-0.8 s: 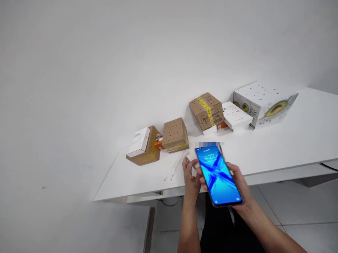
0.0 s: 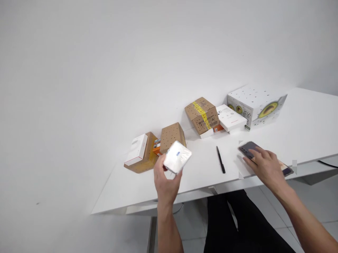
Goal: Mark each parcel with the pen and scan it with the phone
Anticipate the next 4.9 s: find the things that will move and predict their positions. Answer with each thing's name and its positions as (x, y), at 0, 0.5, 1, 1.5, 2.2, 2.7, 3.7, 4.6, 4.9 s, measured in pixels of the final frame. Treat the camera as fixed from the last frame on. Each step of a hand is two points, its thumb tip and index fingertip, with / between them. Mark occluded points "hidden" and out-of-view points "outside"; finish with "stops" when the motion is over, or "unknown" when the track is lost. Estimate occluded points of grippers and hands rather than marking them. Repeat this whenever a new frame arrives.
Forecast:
white and blue tissue pack: (177, 158) (167, 134) stops
dotted cardboard box with yellow tape: (202, 115) (202, 115) (203, 114) (200, 125) (199, 157) (197, 157) (195, 170) (199, 169) (199, 169)
left hand: (179, 167)/(165, 154) (166, 148)/(161, 137) (192, 114)/(195, 119) (181, 136)/(190, 133) (174, 164)/(180, 161) (178, 168)/(181, 163) unknown
right hand: (245, 158)/(248, 151) (232, 164)/(229, 163) (235, 162)/(231, 163) (235, 162)/(232, 163) (235, 162)/(233, 164) (218, 171)/(213, 161) (220, 167)/(216, 159) (221, 176)/(218, 170) (221, 178)/(219, 170)

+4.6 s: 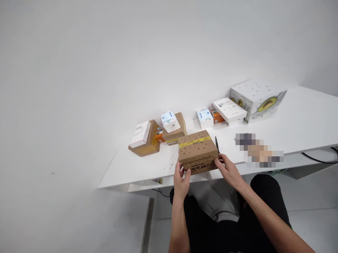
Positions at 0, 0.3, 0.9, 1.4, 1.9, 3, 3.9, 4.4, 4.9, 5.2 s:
dotted cardboard box with yellow tape: (198, 152) (197, 151) (197, 149) (196, 147) (194, 146) (191, 143) (188, 142) (190, 143) stops
black pen: (217, 145) (217, 145) (217, 145) (217, 145) (215, 144) (231, 131) (209, 133) (208, 123) stops
left hand: (189, 168)/(180, 157) (187, 169)/(182, 159) (183, 161)/(180, 156) (182, 161)/(179, 154) (181, 158)/(179, 152) (186, 157)/(186, 150) (198, 149)/(195, 141) stops
right hand: (216, 159)/(214, 155) (216, 161)/(214, 155) (216, 161)/(214, 153) (214, 159)/(212, 149) (218, 152)/(214, 148) (225, 127)/(226, 130) (198, 130)/(197, 133) (195, 125)/(196, 128) stops

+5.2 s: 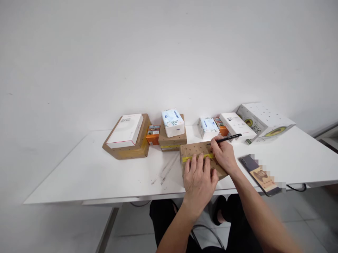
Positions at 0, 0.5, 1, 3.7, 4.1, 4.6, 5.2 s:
smartphone with patterned case: (260, 175) (260, 175) (260, 175) (227, 173) (264, 159) (271, 174) (271, 174)
black pen: (225, 139) (227, 139) (230, 157) (260, 167) stops
right hand: (212, 140)/(212, 144) (214, 139)/(213, 144) (226, 162)/(230, 167) (229, 158)/(208, 160) (259, 164)/(259, 156) (238, 157)/(243, 150) (206, 138)/(209, 133)

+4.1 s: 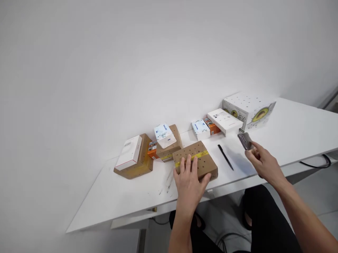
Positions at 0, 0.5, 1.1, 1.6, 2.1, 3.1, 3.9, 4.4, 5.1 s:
smartphone with patterned case: (250, 145) (264, 157) stops
dotted cardboard box with yellow tape: (195, 162) (189, 160) (189, 166) (193, 155) (190, 130) stops
white and blue tissue pack: (201, 129) (201, 129) (199, 131) (241, 146) (233, 164) (199, 170) (198, 169) (200, 164) (194, 165)
left hand: (206, 172)/(197, 158) (201, 170)/(193, 161) (199, 188)/(192, 168) (203, 173)/(201, 154) (200, 138)/(195, 126) (193, 175)/(183, 170) (180, 177)/(180, 170) (187, 177)/(184, 168) (199, 172)/(188, 162)
right hand: (246, 151)/(248, 143) (231, 149)/(235, 141) (199, 139)/(202, 134) (247, 156)/(251, 145) (243, 175)/(245, 165) (214, 182)/(211, 179) (216, 161)/(212, 165) (216, 166)/(212, 159) (209, 165)/(206, 165)

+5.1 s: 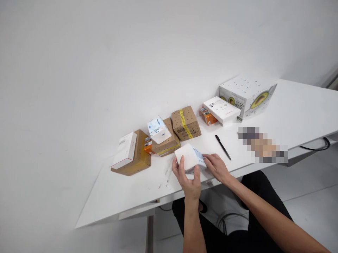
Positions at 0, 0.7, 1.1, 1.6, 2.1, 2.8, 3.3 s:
black pen: (223, 148) (223, 148) (223, 148) (219, 147) (205, 145) (197, 146) (199, 145)
left hand: (194, 166)/(183, 157) (179, 171)/(182, 162) (178, 171)/(176, 160) (199, 166)/(196, 158) stops
right hand: (206, 158)/(203, 157) (207, 158)/(201, 158) (209, 156)/(206, 155) (221, 150)/(224, 153) (201, 144)/(199, 146) (195, 148)/(193, 150) (194, 148)/(193, 150)

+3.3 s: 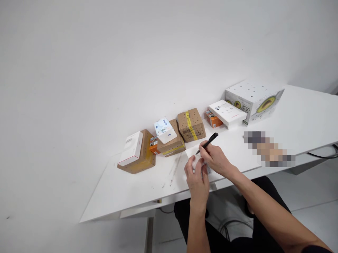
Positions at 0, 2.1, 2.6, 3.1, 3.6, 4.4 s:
smartphone with patterned case: (268, 150) (207, 183) (206, 180) (230, 168) (260, 151) (267, 155)
black pen: (207, 143) (220, 150) stops
white and blue tissue pack: (198, 158) hidden hidden hidden (194, 160) (187, 115)
right hand: (201, 148)/(199, 150) (210, 166)/(190, 175) (209, 165)/(192, 170) (234, 158)/(216, 159) (253, 153)/(256, 145) (235, 134)/(236, 133)

